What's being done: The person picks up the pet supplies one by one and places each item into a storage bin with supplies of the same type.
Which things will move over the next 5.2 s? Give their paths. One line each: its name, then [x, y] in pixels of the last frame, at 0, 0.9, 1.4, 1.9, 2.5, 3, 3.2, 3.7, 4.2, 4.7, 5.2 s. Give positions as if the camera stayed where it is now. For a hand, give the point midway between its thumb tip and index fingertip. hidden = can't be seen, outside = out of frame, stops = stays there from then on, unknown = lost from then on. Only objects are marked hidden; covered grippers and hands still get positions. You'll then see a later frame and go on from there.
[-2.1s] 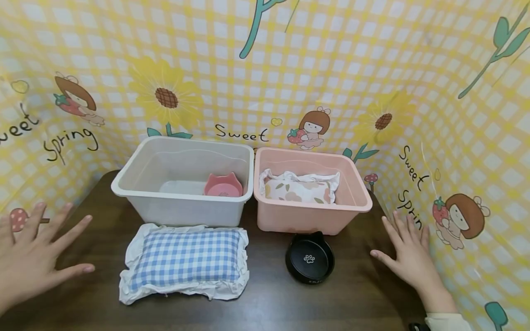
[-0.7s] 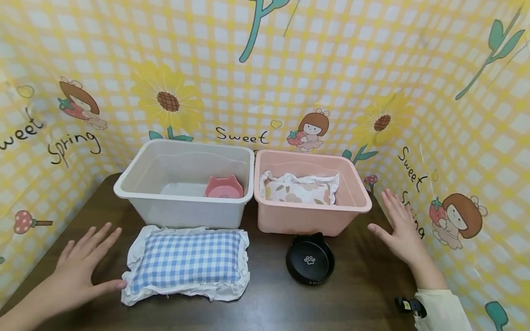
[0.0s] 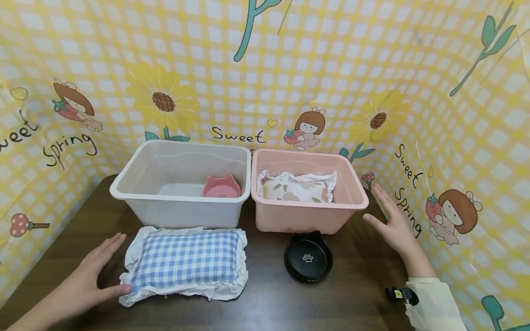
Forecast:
blue gingham pillow with white ruffle: [186, 261] [186, 261] [187, 261] [189, 261] [190, 260] [192, 259] [193, 256] [198, 252] [205, 242] [215, 220] [231, 194]
left hand: [122, 259] [132, 262] [138, 267] [140, 267] [142, 259] [138, 256] [136, 253] [136, 247] [136, 233] [144, 210] [164, 179]

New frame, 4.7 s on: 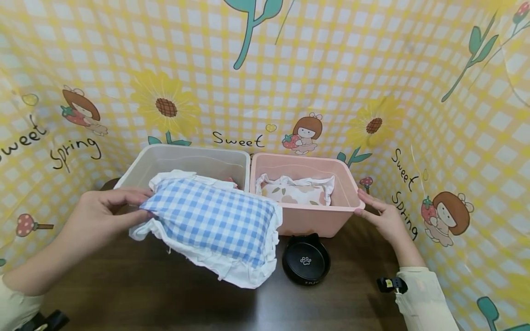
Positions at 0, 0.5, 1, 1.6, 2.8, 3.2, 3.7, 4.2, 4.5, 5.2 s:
blue gingham pillow with white ruffle: [214, 220] [230, 194] [248, 177] [270, 154] [303, 157] [310, 166] [311, 175] [306, 182] [304, 184] [300, 186]
left hand: [146, 209] [166, 179] [191, 160] [221, 138] [268, 143] [278, 156] [281, 169] [278, 182] [271, 184] [270, 183]

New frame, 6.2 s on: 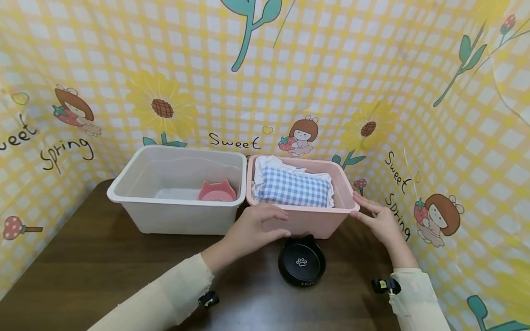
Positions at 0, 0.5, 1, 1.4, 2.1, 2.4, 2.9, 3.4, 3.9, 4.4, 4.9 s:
black pet bowl with paw print: [301, 262] [301, 262] [301, 262] [301, 262] [301, 263] [294, 265] [288, 260] [276, 245] [258, 223] [238, 199] [218, 184]
left hand: [281, 225] [281, 239] [279, 240] [282, 241] [280, 241] [280, 239] [278, 232] [270, 217] [256, 197] [236, 173] [215, 158]

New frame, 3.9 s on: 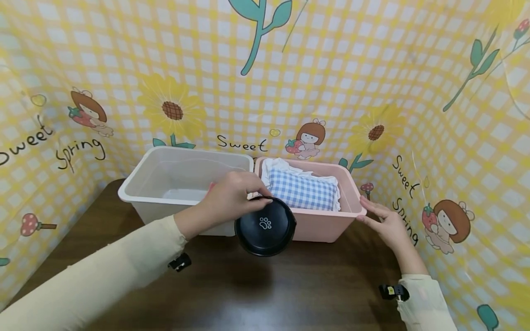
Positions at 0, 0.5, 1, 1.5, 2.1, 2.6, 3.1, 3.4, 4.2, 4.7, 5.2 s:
black pet bowl with paw print: [265, 225] [245, 201] [226, 186] [209, 171] [188, 175] [181, 182] [179, 189] [176, 192] [179, 192] stops
left hand: [263, 199] [243, 175] [223, 160] [205, 145] [184, 153] [176, 164] [174, 173] [172, 177] [175, 177] [172, 169] [168, 164]

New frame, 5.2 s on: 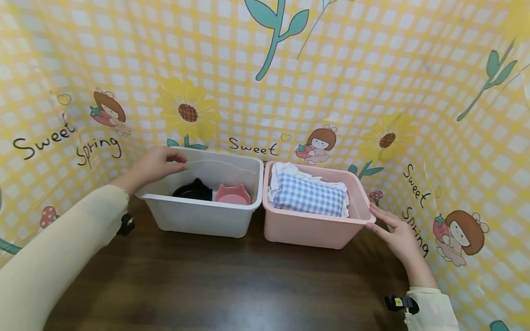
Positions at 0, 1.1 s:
left hand: [182, 164] [149, 181]

